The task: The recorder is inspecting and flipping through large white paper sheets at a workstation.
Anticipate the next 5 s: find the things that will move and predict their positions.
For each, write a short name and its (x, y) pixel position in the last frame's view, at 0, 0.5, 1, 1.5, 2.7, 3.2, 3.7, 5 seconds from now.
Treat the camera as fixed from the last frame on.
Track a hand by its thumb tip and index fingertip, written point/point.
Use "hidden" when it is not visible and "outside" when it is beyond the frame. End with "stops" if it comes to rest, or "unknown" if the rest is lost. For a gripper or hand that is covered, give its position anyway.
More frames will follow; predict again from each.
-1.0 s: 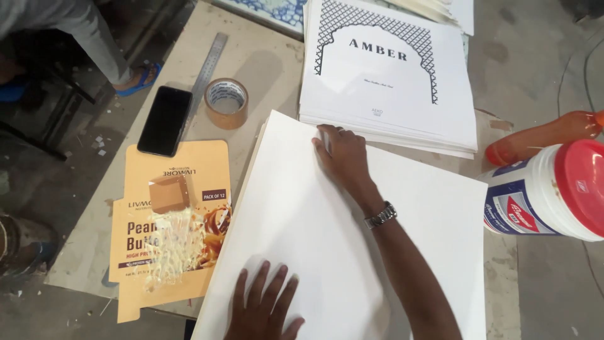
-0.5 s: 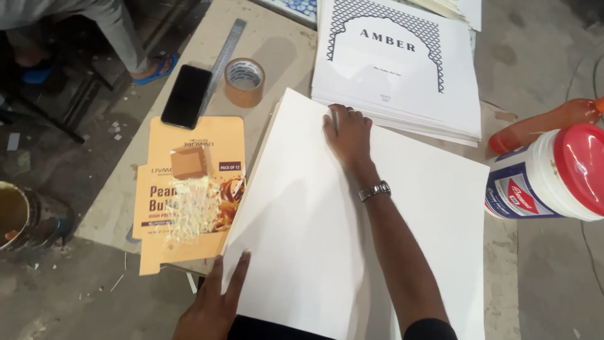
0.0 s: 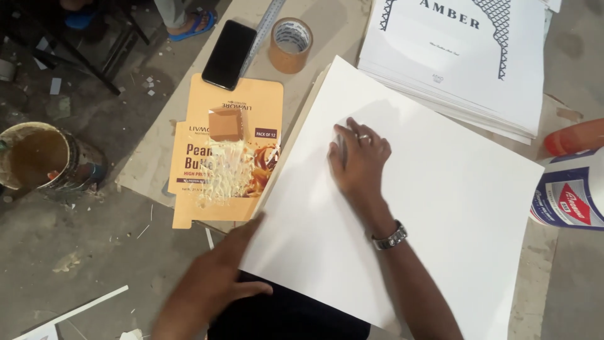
large white paper sheet: (389, 208) (390, 206) (390, 206) (390, 206) (408, 213) (412, 213) (410, 214) (400, 206)
small piece of tape: hidden hidden hidden (225, 159) (339, 66) (342, 63) (337, 70) hidden
left hand: (260, 281)/(259, 213) (234, 174)/(218, 149) (229, 175)/(224, 155) (202, 178)/(222, 163) (332, 77)/(338, 66) (330, 75)/(341, 63) (325, 82)/(334, 76) (227, 260)/(245, 262)
right hand: (332, 151)/(337, 130) (332, 148)/(337, 128) (331, 149)/(336, 128) (334, 147)/(350, 128) (338, 146)/(357, 129) (340, 145)/(359, 127) stops

